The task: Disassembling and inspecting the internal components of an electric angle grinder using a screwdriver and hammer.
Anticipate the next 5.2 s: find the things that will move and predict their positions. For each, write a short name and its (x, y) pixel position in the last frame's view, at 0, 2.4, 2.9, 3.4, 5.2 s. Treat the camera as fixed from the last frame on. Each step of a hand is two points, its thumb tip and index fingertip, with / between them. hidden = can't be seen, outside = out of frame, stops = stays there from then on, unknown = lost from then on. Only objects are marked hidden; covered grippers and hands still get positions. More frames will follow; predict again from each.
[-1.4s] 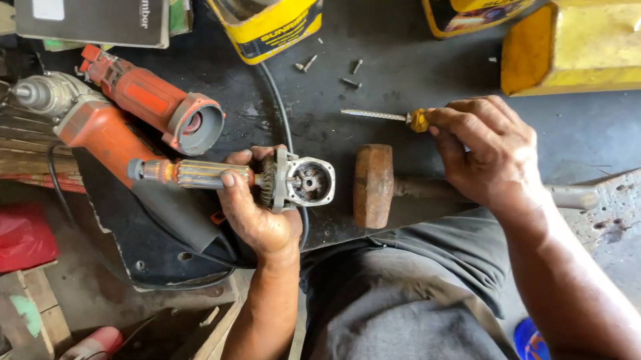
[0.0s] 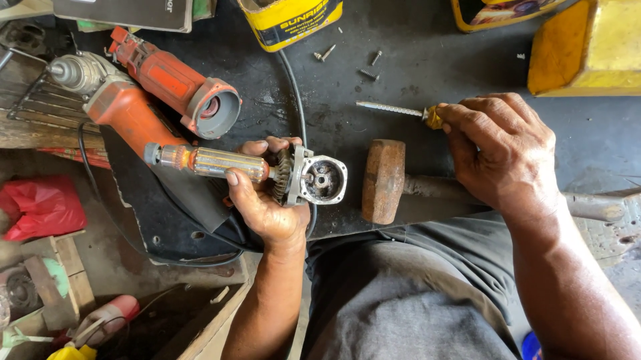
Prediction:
grinder gear head with armature: (288, 175) (255, 181) (248, 179) (258, 177) (278, 182)
yellow-handled screwdriver: (435, 117) (455, 117) stops
left hand: (230, 175)/(263, 153) (215, 175)/(241, 154) (214, 174)/(241, 152) (210, 174)/(244, 152) (228, 169)/(265, 159)

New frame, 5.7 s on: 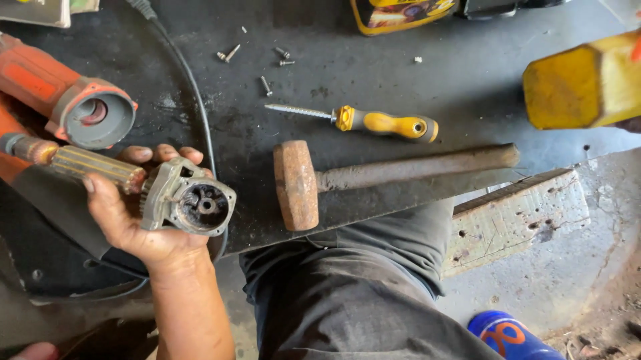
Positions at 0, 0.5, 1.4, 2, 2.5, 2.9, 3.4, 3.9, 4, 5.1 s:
grinder gear head with armature: (162, 195) (157, 188) (161, 195) (190, 245) (187, 221) (196, 237) (204, 222) (205, 201) (197, 195) (170, 187)
left hand: (90, 181)/(143, 158) (90, 178)/(140, 154) (83, 192)/(129, 162) (182, 278)/(156, 224) (163, 216)/(164, 194) (212, 207)/(122, 244) (160, 174)/(161, 160) (149, 158)/(164, 140) (132, 162)/(164, 148) (93, 163)/(127, 154)

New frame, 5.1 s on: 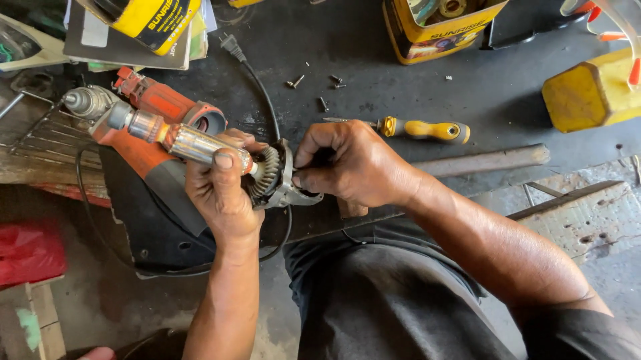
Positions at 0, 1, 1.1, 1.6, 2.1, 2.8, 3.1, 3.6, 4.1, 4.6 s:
grinder gear head with armature: (265, 172) (264, 171) (263, 169) (270, 172) (271, 167) (259, 166) (249, 169) (275, 151) (317, 195) (322, 190)
left hand: (225, 151)/(238, 149) (225, 159)/(236, 154) (223, 157)/(233, 154) (236, 166)/(245, 155) (230, 158)/(243, 149) (212, 168)/(229, 158) (191, 165)/(223, 153) (240, 180)/(228, 159) (311, 266)/(298, 236) (358, 267)/(338, 213)
right hand: (300, 178)/(298, 164) (297, 176)/(293, 159) (295, 171)/(287, 164) (306, 175)/(308, 161) (303, 168)/(301, 152) (310, 167)/(304, 154) (364, 81)/(362, 75) (319, 156)/(299, 89) (347, 158)/(283, 110) (340, 140)/(262, 123)

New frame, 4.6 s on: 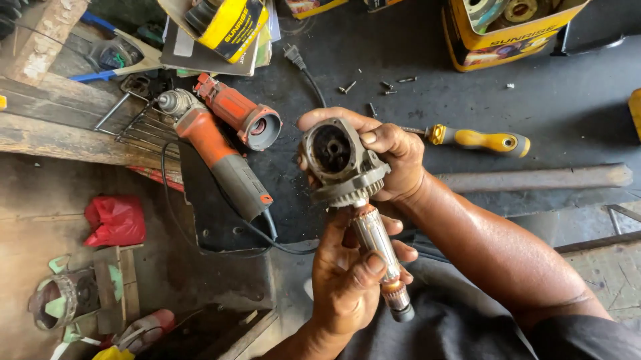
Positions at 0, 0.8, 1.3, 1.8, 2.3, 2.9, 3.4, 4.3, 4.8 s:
grinder gear head with armature: (351, 186) (372, 172) (385, 175) (369, 202) (351, 206) (310, 207) (328, 202) (321, 188) (310, 173)
rusty hammer: (501, 180) (501, 180) (501, 180) (501, 180) (501, 180) (456, 160) (434, 155) (427, 135) (397, 151)
left hand: (377, 260)/(366, 210) (407, 254)/(375, 194) (425, 257)/(393, 199) (398, 249)/(385, 207) (382, 230)/(320, 173) (325, 225)/(276, 176) (339, 217)/(294, 168) (334, 209)/(287, 155) (322, 197)/(272, 146)
right hand: (369, 141)/(303, 123) (396, 124)/(330, 106) (409, 129)/(346, 106) (403, 184)/(343, 155) (430, 202)/(424, 166) (472, 212)/(471, 217) (447, 199)/(422, 198) (432, 180)/(423, 215) (429, 175)/(424, 188)

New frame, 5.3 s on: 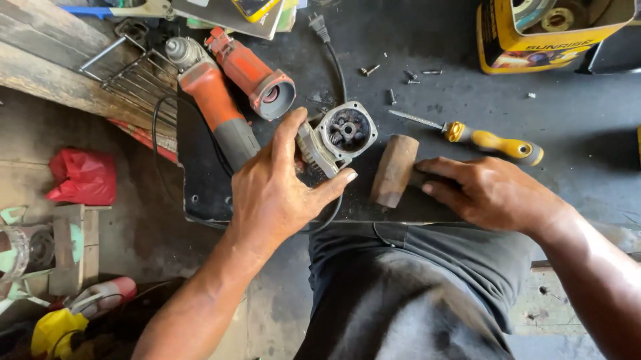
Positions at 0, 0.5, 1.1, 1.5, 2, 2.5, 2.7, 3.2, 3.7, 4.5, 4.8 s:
grinder gear head with armature: (333, 140) (323, 125) (314, 112) (284, 99) (301, 102) (301, 109) (303, 108) (330, 105) (329, 105) (336, 118) (362, 171)
rusty hammer: (395, 171) (392, 133) stops
left hand: (351, 174)/(299, 112) (333, 148)/(313, 117) (281, 118)/(321, 125) (308, 119)/(288, 136) (255, 139)/(248, 102) (207, 108)/(247, 51) (223, 78)/(255, 32) (279, 31)/(309, 30) (277, 33)/(300, 34) (304, 60)/(303, 34) (414, 213)/(383, 95)
right hand: (427, 189)/(415, 169) (406, 157)/(404, 137) (341, 101)/(328, 87) (353, 127)/(336, 101) (388, 135)/(350, 120) (386, 132)/(343, 154) (383, 153)/(347, 171) (396, 171)/(327, 171) (396, 166)/(327, 169) (390, 173)/(327, 166) (376, 205)/(360, 196)

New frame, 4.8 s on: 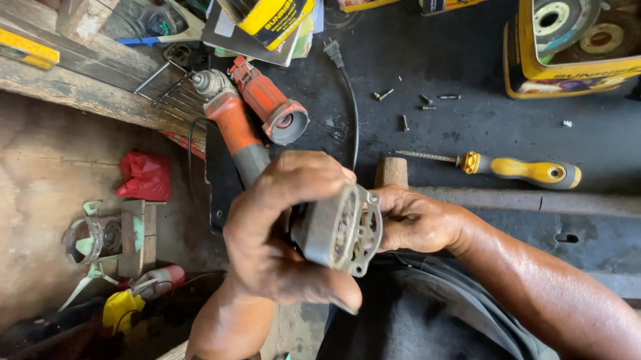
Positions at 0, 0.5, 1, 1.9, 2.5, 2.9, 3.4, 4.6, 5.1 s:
grinder gear head with armature: (339, 228) (347, 236) (376, 204) (378, 182) (358, 150) (369, 160) (377, 162) (375, 179) (300, 214)
left hand: (349, 304)/(333, 180) (363, 313)/(350, 194) (320, 213)/(332, 149) (344, 229)/(319, 156) (339, 174)/(342, 143) (355, 186)/(357, 151) (367, 195)/(366, 161) (380, 248)/(358, 142) (326, 259)/(278, 175)
right hand: (366, 249)/(353, 237) (366, 251)/(349, 242) (375, 244)/(356, 227) (371, 239)/(343, 212) (374, 192)/(368, 248) (380, 205)/(372, 257) (385, 224)/(379, 256) (377, 245)/(353, 236) (461, 178)/(468, 164)

